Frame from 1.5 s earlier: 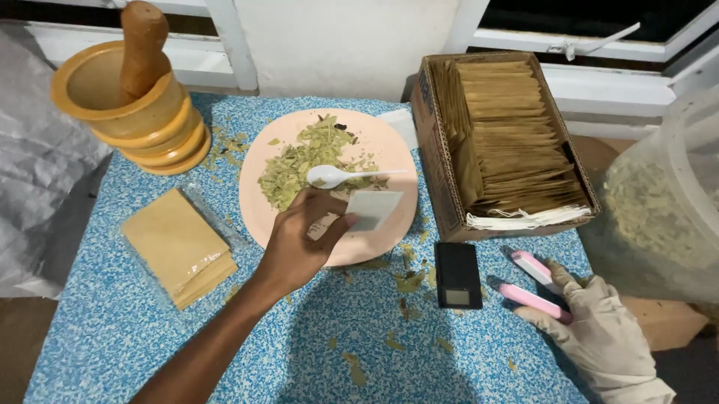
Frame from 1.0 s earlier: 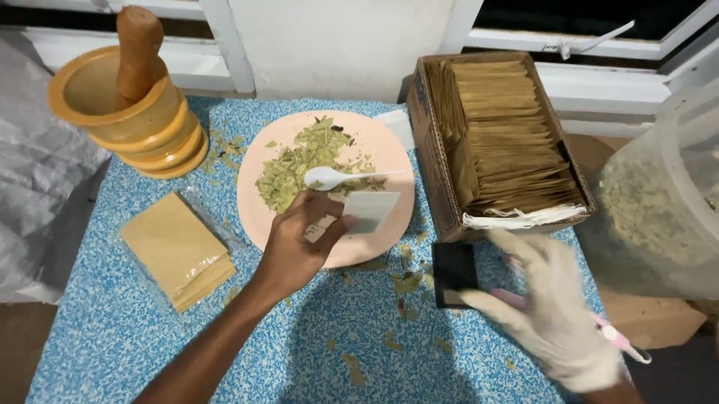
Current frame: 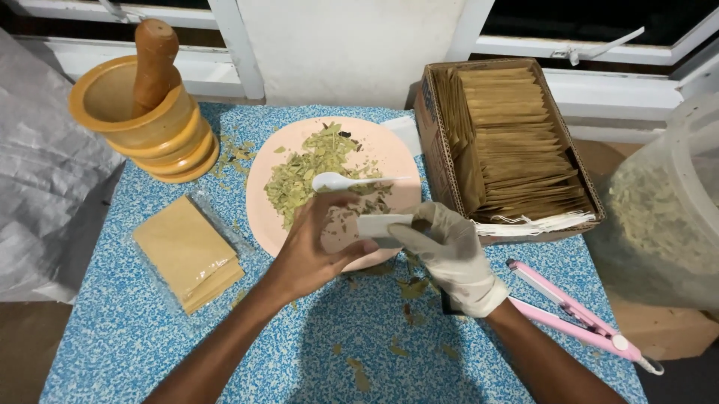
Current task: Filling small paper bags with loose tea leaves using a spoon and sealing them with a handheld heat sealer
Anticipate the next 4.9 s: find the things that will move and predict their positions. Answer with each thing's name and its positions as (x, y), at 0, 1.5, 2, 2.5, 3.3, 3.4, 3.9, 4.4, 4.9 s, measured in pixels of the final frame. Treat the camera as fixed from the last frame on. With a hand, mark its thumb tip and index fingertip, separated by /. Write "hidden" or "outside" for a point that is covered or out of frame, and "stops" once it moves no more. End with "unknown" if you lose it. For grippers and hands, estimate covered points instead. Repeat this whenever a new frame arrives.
white tea bag: (383, 229) (365, 241) (302, 195) (279, 186) (281, 182) (280, 183) (285, 184) (297, 192) (324, 201)
brown paper pouch: hidden hidden hidden hidden hidden hidden (191, 261) (312, 286) (392, 299)
left hand: (372, 245)/(355, 198) (368, 255)/(365, 250) (311, 190)/(310, 197) (293, 172)/(286, 188) (295, 176)/(292, 191) (294, 177)/(291, 192) (301, 178)/(291, 192) (312, 187)/(302, 201) (337, 204)/(327, 214)
right hand: (390, 234)/(395, 224) (362, 251)/(366, 231) (317, 286)/(313, 271) (284, 216)/(283, 217) (253, 249)/(264, 243) (253, 257)/(266, 249) (272, 281)/(274, 287) (348, 269)/(338, 254) (401, 249)/(398, 251)

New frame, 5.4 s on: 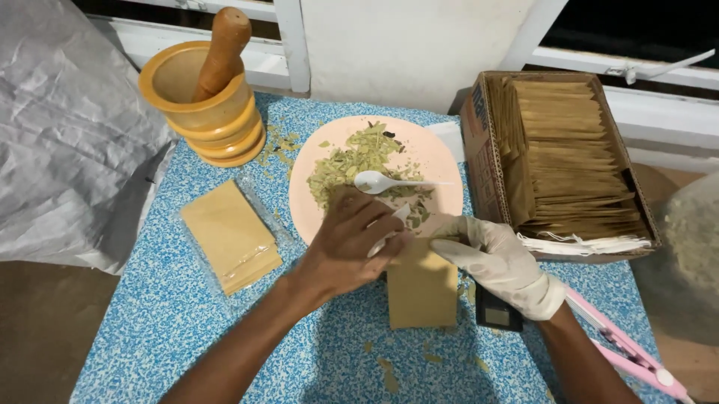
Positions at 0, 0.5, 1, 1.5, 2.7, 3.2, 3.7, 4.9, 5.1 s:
white tea bag: (394, 222) (400, 228) (397, 231) (397, 231) (378, 260) (368, 217) (365, 201) (381, 249) hidden
brown paper pouch: (422, 285) (417, 278) (409, 278) (407, 278) (414, 290) (435, 279) (414, 194) (398, 209) (397, 213)
left hand: (404, 233)/(396, 236) (405, 241)/(400, 244) (403, 242)/(399, 244) (404, 243)/(399, 250) (410, 259)/(408, 259) (384, 210)/(377, 216) (390, 216)/(370, 215) (405, 233)/(391, 234) (405, 232)/(395, 237)
right hand: (434, 248)/(427, 244) (428, 244)/(422, 238) (426, 249)/(421, 240) (428, 252)/(419, 241) (439, 253)/(421, 262) (459, 246)/(454, 249) (446, 232)/(430, 228) (418, 241)/(431, 246) (414, 242)/(430, 241)

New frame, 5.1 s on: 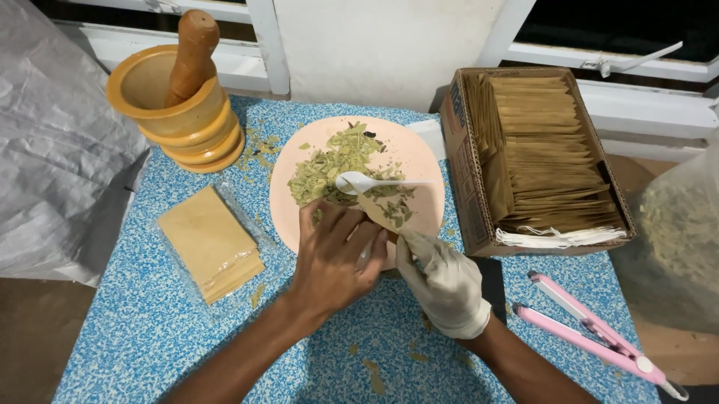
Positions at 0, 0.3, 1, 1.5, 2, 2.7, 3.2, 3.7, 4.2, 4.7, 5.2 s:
brown paper pouch: (379, 213) (359, 208) (393, 197) (390, 196) (396, 200) (397, 198) (399, 196) (401, 195) (409, 199) (409, 202) (404, 205)
left hand: (387, 232)/(378, 238) (384, 233)/(377, 238) (351, 197)/(347, 201) (342, 192)/(345, 202) (342, 191)/(348, 201) (343, 194)/(348, 204) (348, 192)/(351, 202) (349, 193)/(352, 200) (354, 195)/(356, 200) (357, 199)/(357, 199) (349, 191)/(357, 191)
right hand: (398, 241)/(413, 240) (412, 229)/(420, 215) (446, 208)/(445, 197) (439, 206)/(448, 193) (444, 209)/(452, 196) (436, 211)/(447, 199) (441, 211)/(450, 198) (428, 212)/(444, 191) (448, 207)/(461, 196) (448, 214)/(463, 205) (443, 215)/(452, 202)

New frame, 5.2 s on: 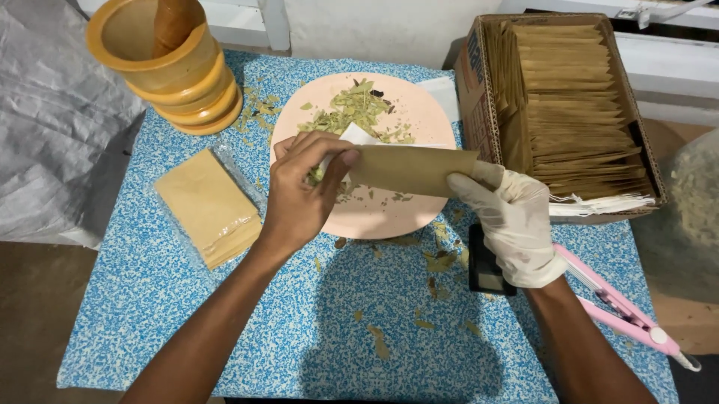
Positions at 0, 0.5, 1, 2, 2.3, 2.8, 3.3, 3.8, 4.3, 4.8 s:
white tea bag: (354, 138) (351, 137) (354, 141) (354, 143) (356, 146) (353, 145) (337, 161) (342, 165) (339, 166) (341, 157)
brown paper pouch: (412, 169) (411, 174) (417, 167) (415, 178) (417, 180) (417, 181) (421, 170) (426, 160) (424, 163) (416, 175)
left hand: (352, 153)/(361, 153) (350, 151)/(358, 153) (358, 157)/(360, 158) (358, 156)/(360, 156) (361, 159)/(362, 159) (360, 158)/(362, 157) (362, 163)/(358, 159) (370, 171)/(361, 166) (370, 171)/(359, 168) (368, 166)/(360, 164)
right hand: (454, 180)/(465, 166) (449, 180)/(460, 158) (448, 183)/(456, 156) (447, 181)/(461, 170) (448, 180)/(464, 175) (480, 241)/(488, 235) (482, 253)/(485, 245) (467, 196)/(462, 178) (509, 155)/(444, 150) (442, 200)/(443, 184)

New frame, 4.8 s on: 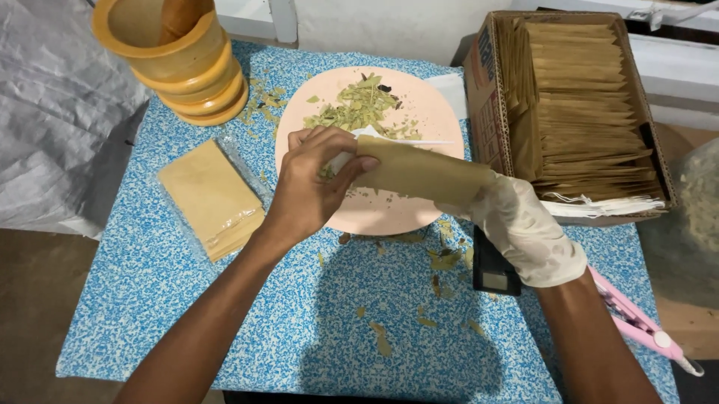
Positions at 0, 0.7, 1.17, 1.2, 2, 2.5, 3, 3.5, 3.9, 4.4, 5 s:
white tea bag: (347, 151) (358, 137) (344, 156) (344, 156) (353, 145) (374, 137) (420, 169) (426, 170) (422, 175) (419, 173) (407, 164)
brown paper pouch: (422, 172) (417, 176) (426, 165) (426, 165) (428, 167) (398, 205) (388, 212) (372, 210) (370, 210) (367, 207) (358, 198)
left hand: (374, 161)/(366, 159) (366, 152)/(363, 156) (370, 160)/(365, 159) (371, 161)/(366, 160) (363, 152)/(365, 151) (390, 182)/(378, 157) (421, 262)/(413, 174) (420, 266)/(419, 172) (406, 244)/(418, 184) (394, 240)/(412, 180) (396, 236)/(401, 173)
right hand: (448, 198)/(449, 182) (469, 163)/(448, 168) (523, 157)/(446, 139) (524, 157)/(443, 139) (524, 157)/(427, 143) (490, 193)/(394, 180) (463, 226)/(385, 218) (464, 233)/(393, 229) (471, 233)/(395, 236) (473, 234)/(382, 206) (432, 207)/(423, 191)

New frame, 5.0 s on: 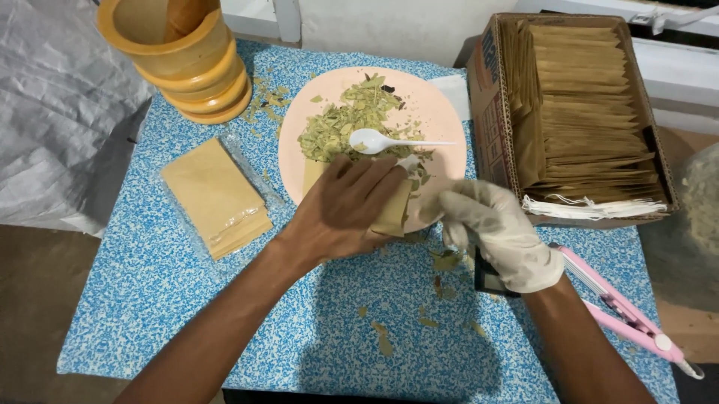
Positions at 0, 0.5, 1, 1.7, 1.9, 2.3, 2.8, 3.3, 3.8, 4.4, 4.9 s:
white tea bag: (409, 164) (432, 195) (435, 171) (449, 163) (443, 167) (434, 172) (430, 176) (429, 179) (428, 179) (437, 190) (438, 199)
brown paper pouch: (359, 198) (378, 220) (353, 191) (355, 192) (353, 191) (349, 196) (346, 195) (345, 193) (348, 194) (349, 193) (354, 195)
left hand: (397, 236)/(403, 174) (411, 260)/(428, 206) (405, 224)/(401, 167) (409, 216)/(394, 163) (404, 207)/(390, 160) (411, 194)/(385, 158) (410, 190)/(377, 156) (411, 196)/(372, 152) (412, 200)/(381, 153) (409, 216)/(392, 159) (412, 223)/(396, 162)
right hand: (434, 207)/(425, 191) (420, 206)/(426, 193) (443, 185)/(452, 178) (444, 189)/(455, 179) (439, 193)/(451, 184) (433, 191)/(440, 193) (427, 198)/(439, 201) (421, 201)/(431, 198) (414, 206)/(425, 199) (443, 193)/(452, 179) (436, 209)/(441, 177)

